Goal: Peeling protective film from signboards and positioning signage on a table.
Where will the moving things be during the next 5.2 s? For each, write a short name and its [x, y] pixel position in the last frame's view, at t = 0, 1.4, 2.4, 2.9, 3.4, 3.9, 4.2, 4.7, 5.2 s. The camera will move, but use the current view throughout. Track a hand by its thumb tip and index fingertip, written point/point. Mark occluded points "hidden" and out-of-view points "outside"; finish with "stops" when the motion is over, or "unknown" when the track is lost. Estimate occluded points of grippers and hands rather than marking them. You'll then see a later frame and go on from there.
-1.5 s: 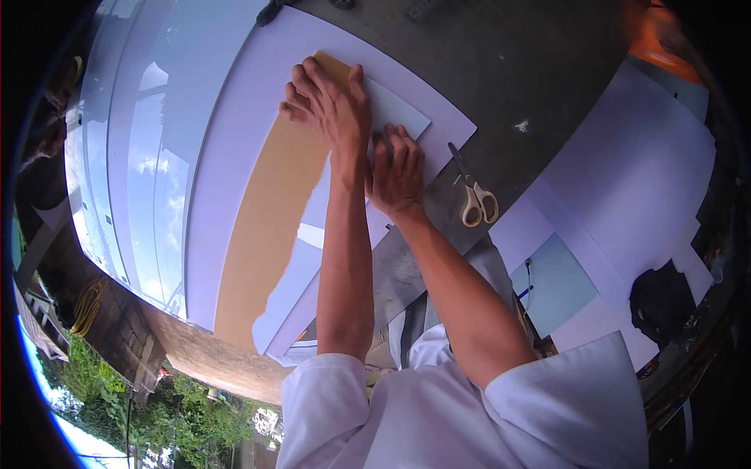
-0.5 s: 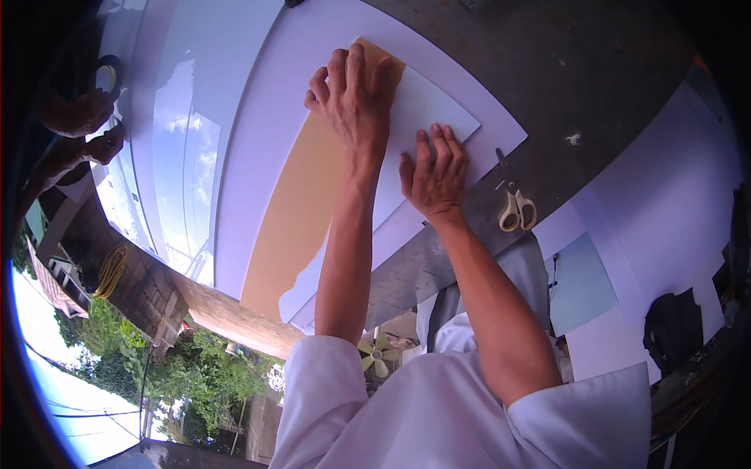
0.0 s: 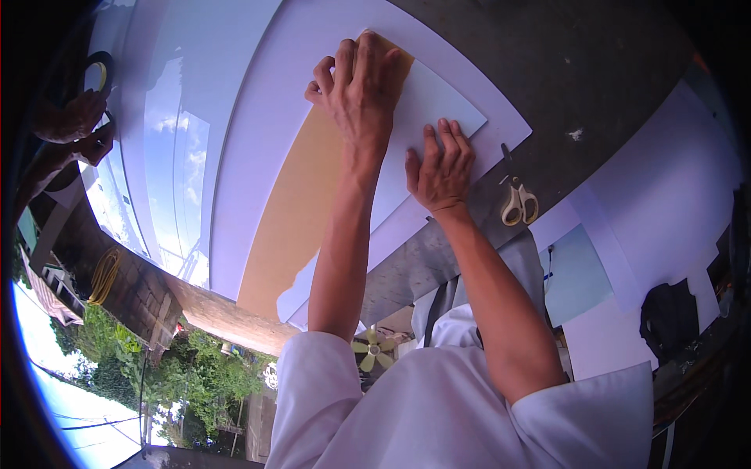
brown protective paper film: [300, 188] [350, 154] [307, 180] [306, 195] [304, 194] [301, 199] [301, 197] [299, 196] [302, 188]
left hand: [392, 54]/[371, 33] [360, 34]/[364, 23] [389, 111]/[397, 102] [394, 61]/[377, 34] [396, 72]/[390, 44] [390, 67]/[389, 44] [400, 70]/[401, 49] [407, 73]/[406, 52] [402, 59]/[405, 48]

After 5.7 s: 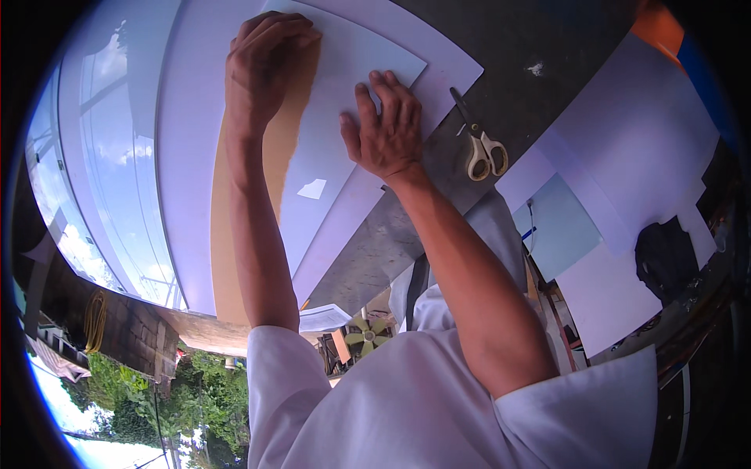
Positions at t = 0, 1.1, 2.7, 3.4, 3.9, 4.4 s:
brown protective paper film: [277, 158] [225, 193] [235, 188] [260, 168] [249, 177] [250, 171]
left hand: [301, 35]/[310, 22] [267, 9]/[254, 24] [272, 16]/[220, 22] [266, 30]/[278, 10] [254, 30]/[263, 16] [261, 37]/[266, 23]
right hand: [346, 114]/[358, 86] [348, 113]/[362, 83] [342, 110]/[357, 81] [351, 104]/[365, 76] stops

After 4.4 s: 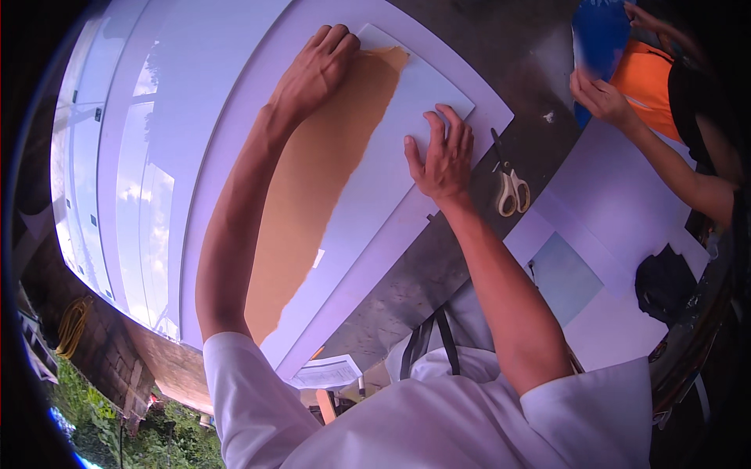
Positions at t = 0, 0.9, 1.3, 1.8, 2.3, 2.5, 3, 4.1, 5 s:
brown protective paper film: [305, 182] [315, 184] [318, 189] [310, 211] [281, 237] [282, 238] [282, 239] [271, 285] [258, 298]
left hand: [347, 58]/[354, 49] [359, 73]/[386, 48] [357, 79]/[368, 66] [320, 119]/[338, 99] [324, 140]/[312, 125] [302, 112]/[297, 141] [330, 86]/[329, 108] [243, 334]/[248, 339] [335, 225]/[292, 246]
right hand: [409, 137]/[428, 113] [403, 141]/[421, 114] [403, 142]/[421, 113] [390, 150]/[406, 121] [387, 149]/[403, 120] [393, 145]/[408, 119] [323, 49]/[355, 13] [352, 36]/[374, 5] [342, 38]/[361, 6]

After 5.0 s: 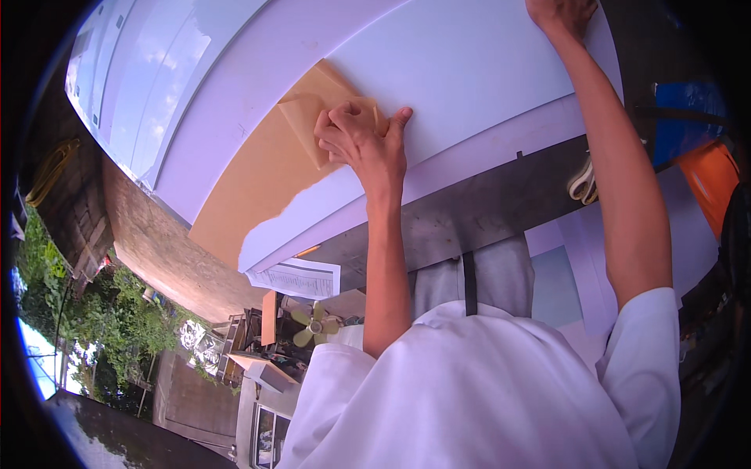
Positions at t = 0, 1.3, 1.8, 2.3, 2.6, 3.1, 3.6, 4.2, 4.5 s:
brown protective paper film: [276, 158] [280, 162] [277, 160] [300, 137] [264, 177] [261, 188] [243, 217] [248, 209] [230, 221]
left hand: [411, 114]/[350, 113] [375, 124]/[334, 141] [355, 132]/[344, 143] [309, 139]/[292, 144] [366, 96]/[323, 117] [321, 117]/[329, 126] [212, 242]/[221, 238] [232, 204]/[235, 202] [259, 189]/[235, 196]
right hand: outside outside outside outside [396, 33]/[411, 19] [350, 37]/[397, 22] [361, 36]/[411, 19] unknown

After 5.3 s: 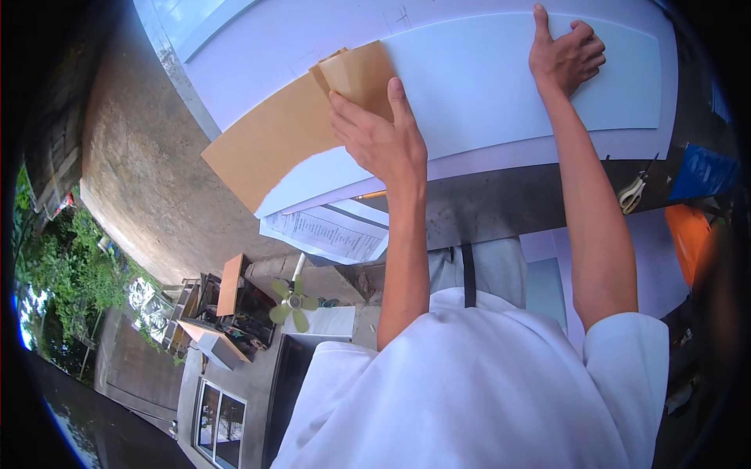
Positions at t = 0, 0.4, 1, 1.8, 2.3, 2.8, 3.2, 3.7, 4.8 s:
brown protective paper film: [299, 121] [303, 122] [298, 127] [290, 126] [294, 129] [287, 137] [255, 166] [257, 152] [260, 165]
left hand: [397, 91]/[337, 94] [395, 91]/[366, 82] [388, 92]/[357, 82] [402, 72]/[353, 90] [387, 76]/[370, 88] [273, 137]/[280, 134] [210, 203]/[214, 195] [225, 151]/[223, 134] [208, 186]/[203, 177]
right hand: [542, 13]/[579, 25] [529, 13]/[574, 25] [537, 8]/[582, 22] [534, 10]/[563, 19] [385, 39]/[419, 15] [401, 32]/[443, 4] [387, 39]/[437, 3] [393, 35]/[441, 1] [384, 38]/[427, 7]

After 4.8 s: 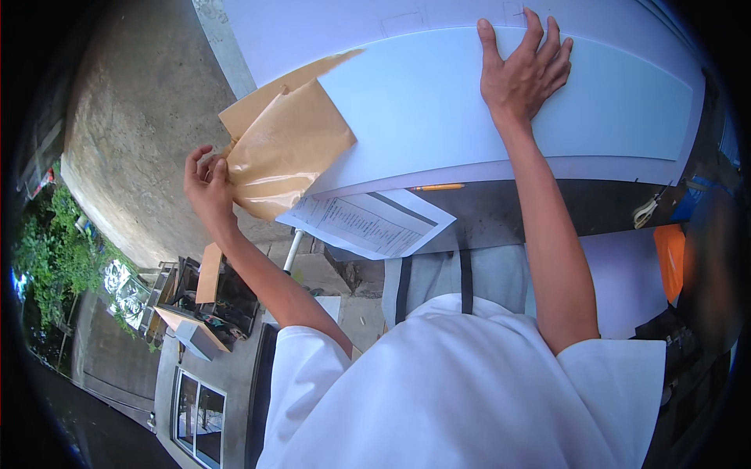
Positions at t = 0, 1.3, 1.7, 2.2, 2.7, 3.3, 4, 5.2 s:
left hand: [216, 158]/[211, 146] [350, 57]/[268, 48] [355, 56]/[274, 44] [352, 62]/[272, 49] [364, 58]/[354, 59] [358, 60]/[354, 62] [315, 85]/[318, 92] [338, 104]/[294, 104]

